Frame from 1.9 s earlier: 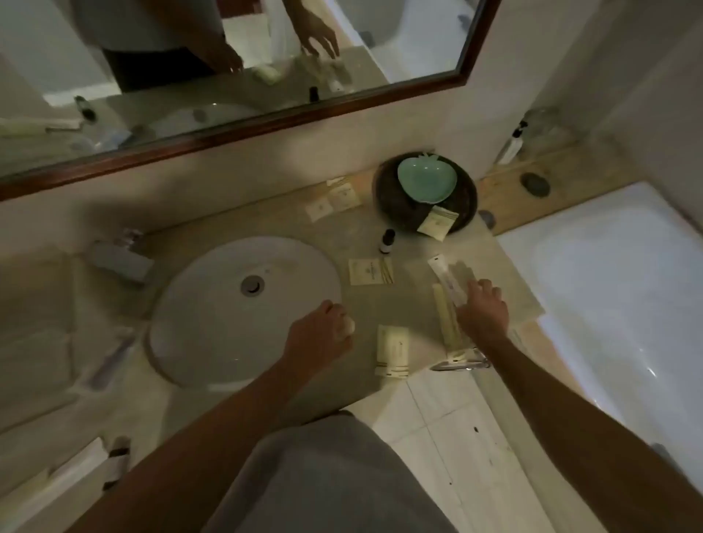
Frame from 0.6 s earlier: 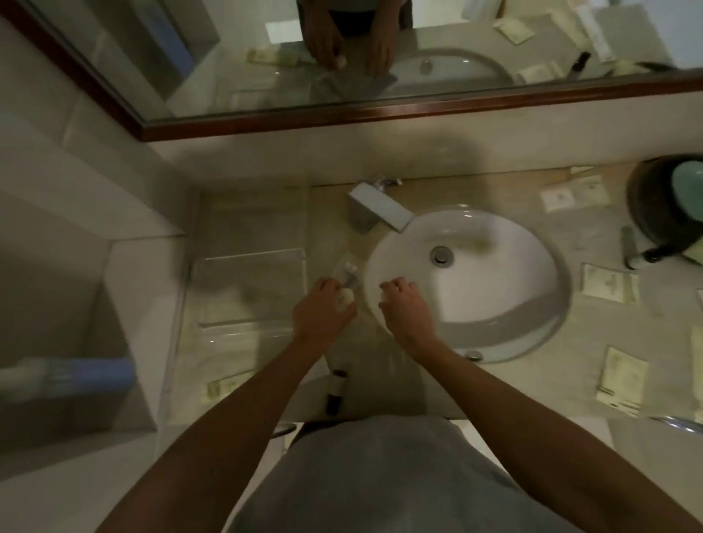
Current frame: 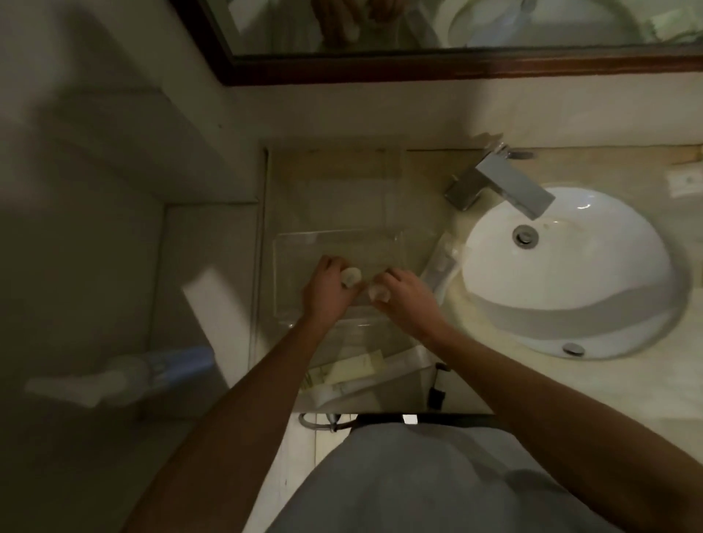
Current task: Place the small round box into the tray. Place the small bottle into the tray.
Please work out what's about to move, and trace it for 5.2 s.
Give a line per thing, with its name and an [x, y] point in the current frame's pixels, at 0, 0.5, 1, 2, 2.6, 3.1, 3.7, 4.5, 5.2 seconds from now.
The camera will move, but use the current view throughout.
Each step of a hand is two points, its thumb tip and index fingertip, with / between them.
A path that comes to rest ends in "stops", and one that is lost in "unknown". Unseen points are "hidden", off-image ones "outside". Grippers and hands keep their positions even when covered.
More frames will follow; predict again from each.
small round cream box: [350, 277] [350, 277] [350, 277] [381, 267] [382, 267] [384, 267] [382, 270] [389, 274] [389, 275]
small round cream box: [378, 292] [382, 292] [392, 294] stops
small dark bottle with white label: [438, 387] [438, 387] [438, 387] [438, 387] [438, 387] [438, 387] [438, 387] [438, 387] [450, 342]
left hand: [364, 284]/[347, 271] [386, 294]/[372, 291] [380, 293]/[389, 274] [375, 265]/[371, 257] [391, 293]/[386, 287] [380, 270]/[377, 267] [378, 268]/[379, 262] [384, 277]/[381, 269] [429, 338]/[430, 329]
right hand: [378, 302]/[376, 284] [412, 313]/[407, 295] [436, 326]/[427, 310] [448, 337]/[440, 323] [445, 338]/[436, 324] [447, 339]/[438, 324] [454, 343]/[444, 329] [452, 358]/[439, 341] [481, 363]/[474, 337]

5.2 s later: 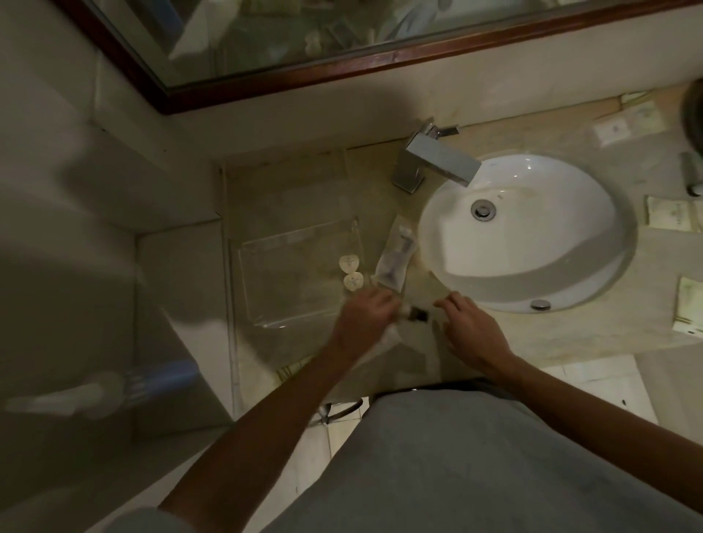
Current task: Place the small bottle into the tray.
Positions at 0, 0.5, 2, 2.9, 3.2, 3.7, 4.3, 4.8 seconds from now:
small dark bottle with white label: [411, 313] [338, 244] [334, 252] [334, 252] [334, 252] [334, 252] [334, 252] [338, 247]
long yellow strip package: [294, 369] [294, 369] [304, 295] stops
clear packet with a toothbrush or razor: [397, 254] [397, 254] [397, 254] [392, 240] [288, 258] [291, 259] [291, 256] [274, 265]
left hand: [394, 314]/[394, 305] [332, 247]/[331, 248] [318, 299]/[314, 284] [377, 261]/[375, 224] [276, 278]/[274, 257] [280, 282]/[284, 258] [276, 280]/[276, 258] [330, 254]/[331, 245]
right hand: [447, 330]/[437, 307] [433, 334]/[423, 317] [417, 330]/[407, 319] [446, 333]/[440, 328] [424, 332]/[414, 327] [423, 333]/[414, 330] [414, 339]/[402, 328] [417, 341]/[405, 331]

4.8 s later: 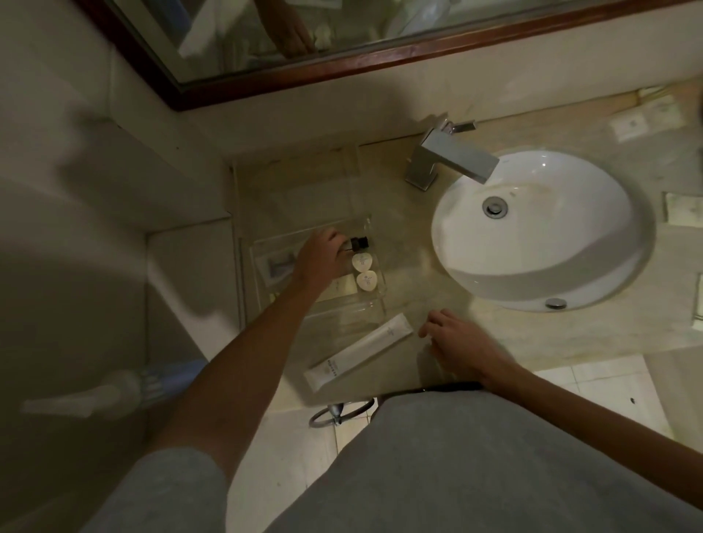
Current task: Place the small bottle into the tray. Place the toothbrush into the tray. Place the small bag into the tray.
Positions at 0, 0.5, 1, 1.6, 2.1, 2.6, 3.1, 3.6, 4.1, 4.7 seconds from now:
small dark bottle with white label: outside outside outside [597, 226] [386, 250] [353, 230] [347, 236] stops
left hand: [343, 253]/[344, 243] [399, 261]/[388, 231] [576, 280]/[569, 247] [573, 264]/[564, 236] [377, 266]/[376, 257] [342, 243]/[340, 229] [464, 249]/[458, 225] [658, 257]/[658, 230] outside [685, 256]/[675, 234]
right hand: [432, 341]/[420, 330] [493, 307]/[481, 295] outside [628, 225]/[611, 217] [461, 280]/[447, 255] [451, 309]/[432, 285] [546, 283]/[535, 262] outside outside outside

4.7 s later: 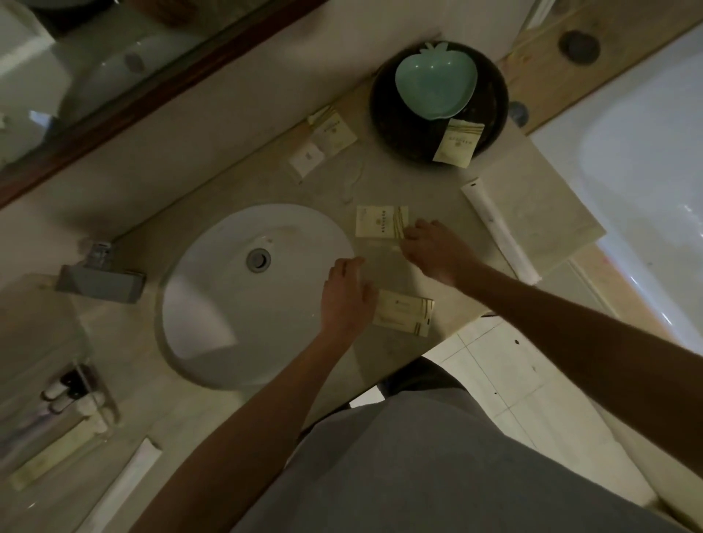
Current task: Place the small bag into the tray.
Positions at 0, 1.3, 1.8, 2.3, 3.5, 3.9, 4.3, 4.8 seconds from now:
long yellow strip package: hidden [168, 361] [52, 435] [58, 427] [50, 435] stops
small white sachet: [306, 159] [306, 159] [306, 159] [306, 159] [306, 159] [309, 161] [286, 200] [95, 397]
left hand: [369, 284]/[361, 262] [151, 391]/[146, 372] [36, 465]/[24, 429] [35, 456]/[37, 426] [293, 182]/[285, 169] [310, 180]/[293, 150] [277, 219]/[271, 194] [97, 424]/[82, 395]
right hand: [415, 258]/[407, 251] [218, 358]/[214, 327] [173, 402]/[167, 373] [209, 369]/[203, 345] [344, 135]/[341, 114] [319, 174]/[310, 144] [280, 217]/[283, 198] [179, 388]/[163, 357]

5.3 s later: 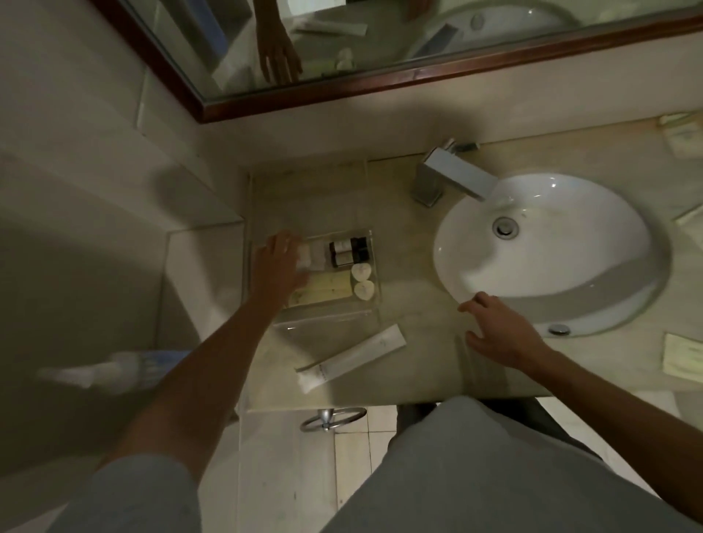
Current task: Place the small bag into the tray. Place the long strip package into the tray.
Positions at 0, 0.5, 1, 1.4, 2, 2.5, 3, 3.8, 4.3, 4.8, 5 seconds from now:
long yellow strip package: [321, 295] [321, 295] [321, 295] [337, 296] [331, 297] stops
small yellow striped sachet: [683, 357] [683, 357] [683, 357] [683, 357] [683, 357] [683, 357] [683, 357] [683, 357] [683, 357] [554, 236] [553, 251]
left hand: [306, 282]/[295, 246] [340, 312]/[333, 290] [321, 295]/[322, 295] [330, 294]/[331, 284] [298, 276]/[292, 253] [329, 284]/[329, 251] [624, 335]/[628, 299] outside [699, 295]/[680, 295] [553, 253]/[570, 240] [564, 248]/[562, 248]
right hand: [467, 335]/[460, 308] [429, 344]/[419, 319] [428, 348]/[417, 328] [440, 341]/[429, 324] [439, 340]/[430, 326] [448, 327]/[438, 308] [667, 330]/[666, 301] outside outside [697, 240]/outside [695, 242]/outside

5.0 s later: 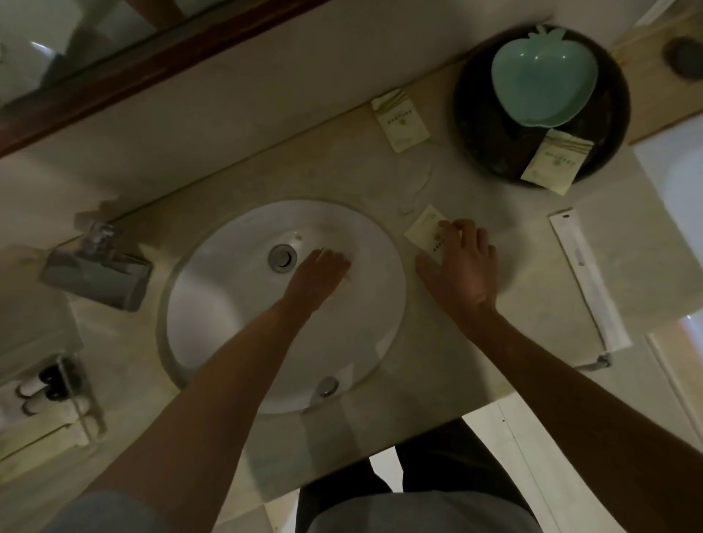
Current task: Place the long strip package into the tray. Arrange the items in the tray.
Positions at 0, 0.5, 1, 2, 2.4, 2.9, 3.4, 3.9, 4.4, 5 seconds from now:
small yellow striped sachet: [336, 269] [341, 297] [455, 314] [475, 337] [480, 345] [376, 375] [272, 406] [166, 437] outside outside
small yellow striped sachet: [428, 232] [429, 253] [453, 259] [482, 277] [486, 288] [436, 343] [456, 344] [180, 423] outside outside
left hand: [326, 278]/[334, 271] [331, 309]/[335, 283] [440, 301]/[439, 279] [437, 338]/[442, 305] [435, 346]/[447, 310] [396, 336]/[392, 304] [435, 371]/[435, 327] [208, 433]/[191, 377] outside [151, 411]/[144, 362]
right hand: [422, 257]/[446, 227] [430, 280]/[452, 251] [459, 289]/[477, 266] [486, 291]/[508, 263] [485, 320]/[494, 265] [441, 366]/[438, 310] [467, 346]/[472, 304] [231, 436]/[226, 392] [131, 477]/[114, 438] [211, 403]/[210, 362]

